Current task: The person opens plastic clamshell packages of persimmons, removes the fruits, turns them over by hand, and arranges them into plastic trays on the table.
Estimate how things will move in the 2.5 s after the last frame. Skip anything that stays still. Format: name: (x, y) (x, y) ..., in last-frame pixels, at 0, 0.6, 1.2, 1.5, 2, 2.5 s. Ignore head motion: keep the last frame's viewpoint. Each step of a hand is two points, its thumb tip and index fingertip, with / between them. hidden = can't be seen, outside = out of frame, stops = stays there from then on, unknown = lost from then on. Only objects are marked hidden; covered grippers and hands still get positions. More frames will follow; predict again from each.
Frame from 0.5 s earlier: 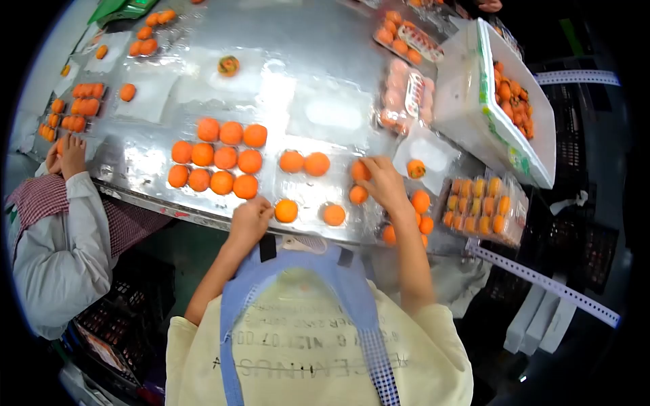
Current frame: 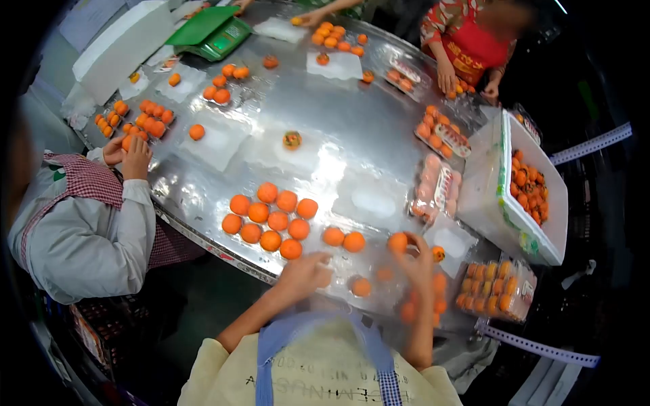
large orange persimmon: (399, 244) (355, 261) (357, 266) (348, 257) (349, 273) (349, 271)
left hand: (326, 275)/(322, 259) (357, 281)/(358, 245) (355, 283)/(356, 249) (336, 255)/(356, 246) (338, 256)/(354, 276) (339, 254)/(357, 273)
right hand: (394, 252)/(403, 234) (368, 264)/(368, 248) (362, 261)/(359, 247) (363, 263)/(365, 246) (337, 282)/(348, 257) (341, 273)/(348, 257)

